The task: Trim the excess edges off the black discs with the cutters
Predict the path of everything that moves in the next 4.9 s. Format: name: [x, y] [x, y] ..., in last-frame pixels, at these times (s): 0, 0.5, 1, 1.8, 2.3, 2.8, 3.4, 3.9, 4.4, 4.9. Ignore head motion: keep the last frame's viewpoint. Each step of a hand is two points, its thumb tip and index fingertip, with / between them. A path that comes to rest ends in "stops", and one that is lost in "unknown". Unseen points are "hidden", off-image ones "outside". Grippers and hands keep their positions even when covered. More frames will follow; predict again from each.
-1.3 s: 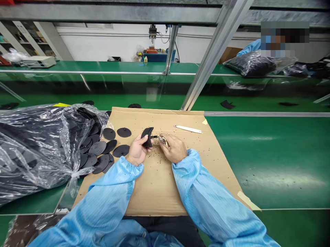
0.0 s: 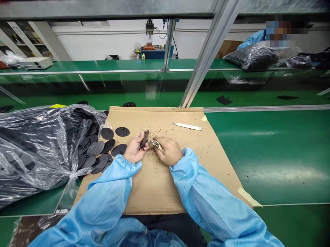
cream-handled cutters: [156, 143] [154, 146] [155, 147] [171, 129] [122, 127] [133, 118] [161, 139] [167, 135] [165, 136] [166, 139]
black disc: [122, 132] [122, 132] [122, 132] [122, 132] [121, 133] [128, 124] [151, 136] hidden hidden hidden
right hand: [156, 146]/[153, 140] [158, 149]/[152, 142] [158, 150]/[150, 144] [166, 130]/[167, 123] [123, 130]/[124, 128] [131, 122]/[131, 120] [159, 140]/[156, 135] [160, 135]/[160, 132] [155, 137]/[157, 138] [154, 140]/[162, 144]

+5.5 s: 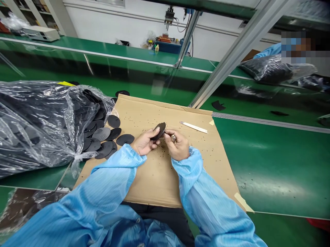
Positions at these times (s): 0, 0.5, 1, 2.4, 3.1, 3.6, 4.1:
cream-handled cutters: [173, 138] [172, 139] [173, 136] hidden hidden [220, 110] [215, 104]
stack of black discs: [158, 131] [158, 132] [162, 129] [160, 99] stops
left hand: [160, 128]/[161, 131] [161, 129]/[162, 130] [162, 128]/[160, 125] [156, 121]/[157, 122] [164, 129]/[168, 134] [169, 137]/[167, 137] [169, 137]/[168, 137]
right hand: [165, 135]/[163, 133] [165, 135]/[161, 133] [164, 134]/[163, 130] [126, 138]/[125, 139] [153, 127]/[150, 127] [217, 109]/[219, 108] [212, 106]/[214, 106]

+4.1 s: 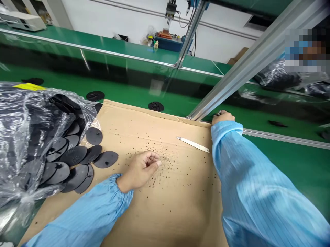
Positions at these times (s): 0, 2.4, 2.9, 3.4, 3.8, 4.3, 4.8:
cream-handled cutters: [218, 114] hidden [177, 146] [155, 156] stops
black disc: [106, 159] hidden [161, 151] hidden hidden hidden hidden
left hand: [160, 162]/[160, 160] [138, 142]/[141, 135] [142, 149]/[138, 142] [136, 145]/[134, 145] [137, 145]/[135, 145] [137, 144]/[134, 144] [135, 139]/[135, 139]

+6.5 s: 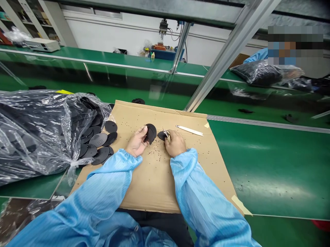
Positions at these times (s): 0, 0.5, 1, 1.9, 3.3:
cream-handled cutters: [167, 135] [178, 132] [173, 136] [171, 137] [168, 138]
stack of black discs: [150, 133] [145, 128] [152, 134] [155, 139] [152, 133]
black disc: [162, 135] [168, 130] [158, 135] hidden hidden
left hand: [148, 126]/[147, 126] [150, 131]/[148, 127] [157, 135]/[155, 128] [160, 139]/[159, 133] [153, 130]/[151, 127]
right hand: [168, 139]/[166, 132] [170, 133]/[171, 129] [165, 134]/[165, 134] [160, 138]/[165, 137] [160, 138]/[160, 133]

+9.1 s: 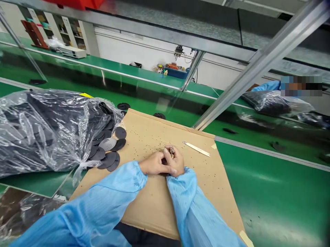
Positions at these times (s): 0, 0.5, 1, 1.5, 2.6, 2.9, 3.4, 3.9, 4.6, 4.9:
cream-handled cutters: [171, 152] [170, 153] [171, 153] [178, 157] [186, 151] [183, 151] [179, 157] stops
left hand: [175, 173]/[172, 163] [175, 176]/[173, 167] [176, 173]/[174, 163] [157, 142]/[156, 146] [166, 149]/[163, 152] [166, 151]/[164, 152] [174, 167]/[174, 150] stops
right hand: [164, 149]/[165, 148] [163, 151]/[163, 149] [164, 150]/[164, 148] [180, 145]/[175, 145] [199, 144]/[176, 139] [189, 144]/[173, 141] [173, 148]/[170, 153] stops

